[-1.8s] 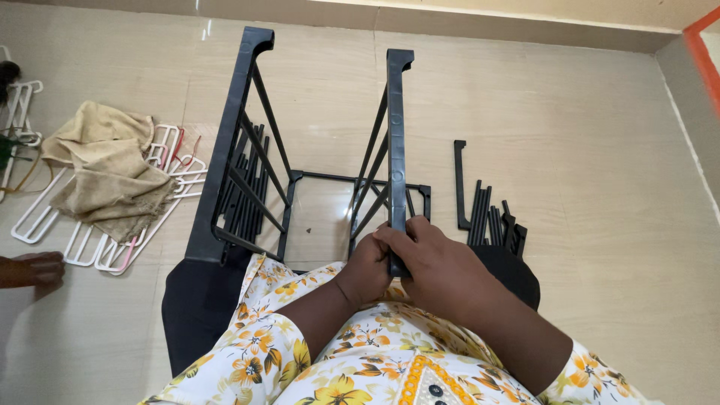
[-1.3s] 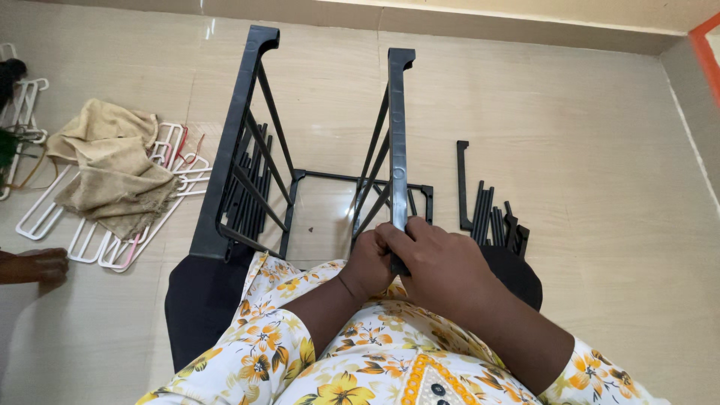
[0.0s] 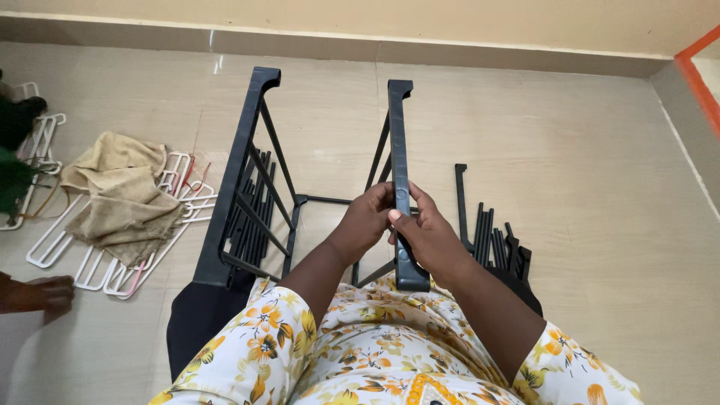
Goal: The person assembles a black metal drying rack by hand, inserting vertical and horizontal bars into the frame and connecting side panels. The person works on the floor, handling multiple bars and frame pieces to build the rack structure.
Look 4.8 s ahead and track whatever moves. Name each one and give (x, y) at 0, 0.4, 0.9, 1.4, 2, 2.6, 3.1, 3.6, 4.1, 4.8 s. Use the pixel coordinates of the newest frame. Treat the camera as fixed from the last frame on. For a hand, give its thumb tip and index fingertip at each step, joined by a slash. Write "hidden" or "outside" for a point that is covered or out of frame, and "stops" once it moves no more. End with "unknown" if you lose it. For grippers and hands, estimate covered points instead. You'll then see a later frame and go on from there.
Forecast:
left hand: (401, 209)/(408, 192) (404, 209)/(404, 194) (406, 210)/(401, 195) (396, 212)/(401, 187) (398, 159)/(395, 147) (395, 155)/(401, 158) (408, 170)/(400, 155) (408, 169)/(401, 135) (407, 167)/(403, 134) (396, 165)/(396, 160)
right hand: (392, 214)/(401, 185) (391, 212)/(403, 177) (387, 219)/(401, 183) (390, 214)/(403, 176) (400, 201)/(406, 178) (391, 165)/(400, 143) (385, 179)/(404, 145) (385, 177)/(401, 141) (384, 177)/(400, 142) (387, 179)/(397, 148)

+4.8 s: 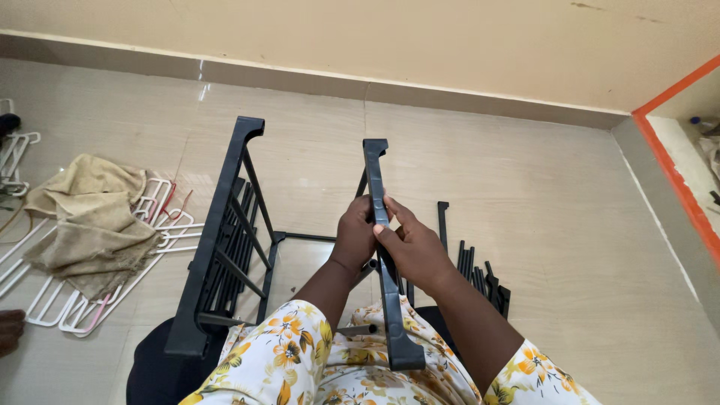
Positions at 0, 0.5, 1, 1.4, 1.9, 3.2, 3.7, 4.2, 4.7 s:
black plastic side bracket: (384, 242) (385, 250) (391, 256) (412, 264) (405, 270) (285, 309) (277, 303) (269, 334) (274, 344)
long black rod: (361, 187) (365, 192) (341, 224) (361, 216) hidden (497, 294) (466, 288) (383, 330) hidden
left hand: (388, 215)/(388, 210) (393, 222)/(385, 207) (383, 226)/(389, 200) (386, 230)/(387, 204) (437, 263)/(400, 200) (304, 288)/(320, 261) (282, 316)/(305, 296) (271, 348)/(298, 321) (274, 396)/(308, 329)
right hand: (380, 232)/(390, 199) (370, 232)/(391, 192) (379, 231)/(396, 196) (400, 247)/(410, 211) (400, 268)/(414, 217) (396, 336)/(393, 312) (418, 280)/(422, 255) (418, 301)/(419, 278) (478, 324)/(487, 303)

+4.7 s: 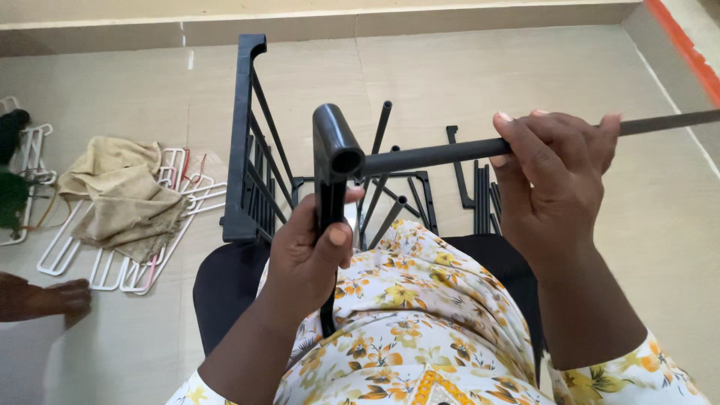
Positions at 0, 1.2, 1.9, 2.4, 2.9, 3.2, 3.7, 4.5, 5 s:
black plastic side bracket: (332, 202) (383, 240) (386, 250) (398, 262) (391, 241) (398, 266) (408, 277) (368, 261) (370, 257)
long black rod: (546, 141) (559, 286) (549, 303) (547, 287) (514, 237) (529, 259) (524, 273) (492, 232) (535, 218)
left hand: (341, 232)/(355, 195) (393, 262)/(381, 243) (391, 266)/(384, 258) (398, 287)/(391, 272) (395, 264)/(387, 241) (412, 278)/(385, 247) (411, 295)/(408, 250) (378, 279)/(370, 244) (390, 277)/(375, 245)
right hand: (493, 150)/(497, 125) (423, 255)/(428, 235) (424, 266)/(417, 245) (420, 277)/(427, 274) (412, 259)/(410, 251) (408, 281)/(417, 269) (423, 295)/(422, 282) (487, 238)/(483, 226) (561, 242)/(568, 241)

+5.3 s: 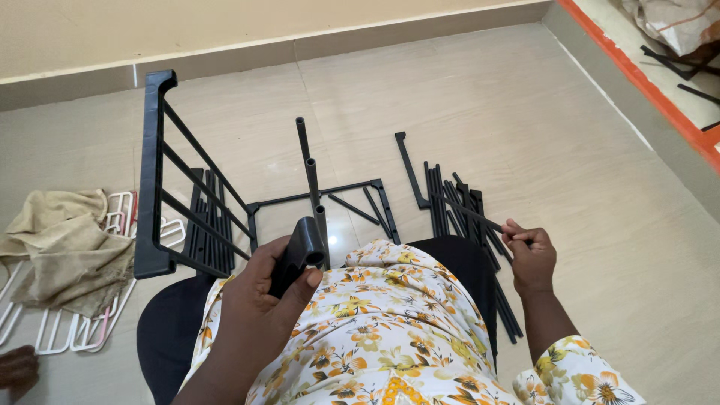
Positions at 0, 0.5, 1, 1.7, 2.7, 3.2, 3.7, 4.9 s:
black plastic side bracket: (297, 259) (297, 260) (240, 249) (362, 200) (388, 248) (416, 220) (397, 201) (397, 201)
long black rod: (480, 219) (457, 211) hidden hidden hidden hidden hidden hidden
left hand: (317, 275)/(304, 245) (320, 274)/(310, 245) (297, 224)/(283, 175) (345, 226)/(331, 208) (332, 252)/(329, 244) (333, 252)/(329, 244) (333, 252)/(329, 243) (335, 278)/(335, 270)
right hand: (513, 236)/(518, 235) (495, 237)/(495, 239) (358, 271)/(347, 254) (390, 255)/(385, 259) (413, 253)/(408, 255) (427, 246)/(441, 243) (382, 247)/(380, 239) (323, 165)/(328, 160)

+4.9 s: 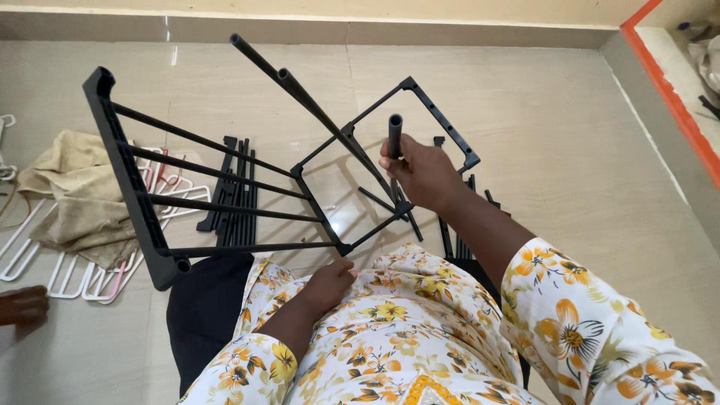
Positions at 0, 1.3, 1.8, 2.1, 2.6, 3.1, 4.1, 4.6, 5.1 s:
partly assembled black rack frame: (309, 186) (359, 257) (355, 241) (351, 236) (353, 229) (387, 217) (374, 236) (387, 243) (374, 220)
left hand: (356, 273)/(354, 265) (265, 251)/(273, 255) (265, 206)/(271, 209) (272, 217)/(273, 212) (289, 245)/(277, 227) (382, 262)/(382, 229) (329, 259)/(323, 273) (316, 264)/(307, 246) (314, 226)/(308, 216)
right hand: (381, 161)/(386, 156) (436, 259)/(432, 250) (440, 284)/(451, 284) (432, 281)/(441, 283) (419, 268)/(430, 272) (393, 242)/(404, 237) (458, 233)/(480, 227) (433, 260)/(465, 259) (429, 227)/(440, 212)

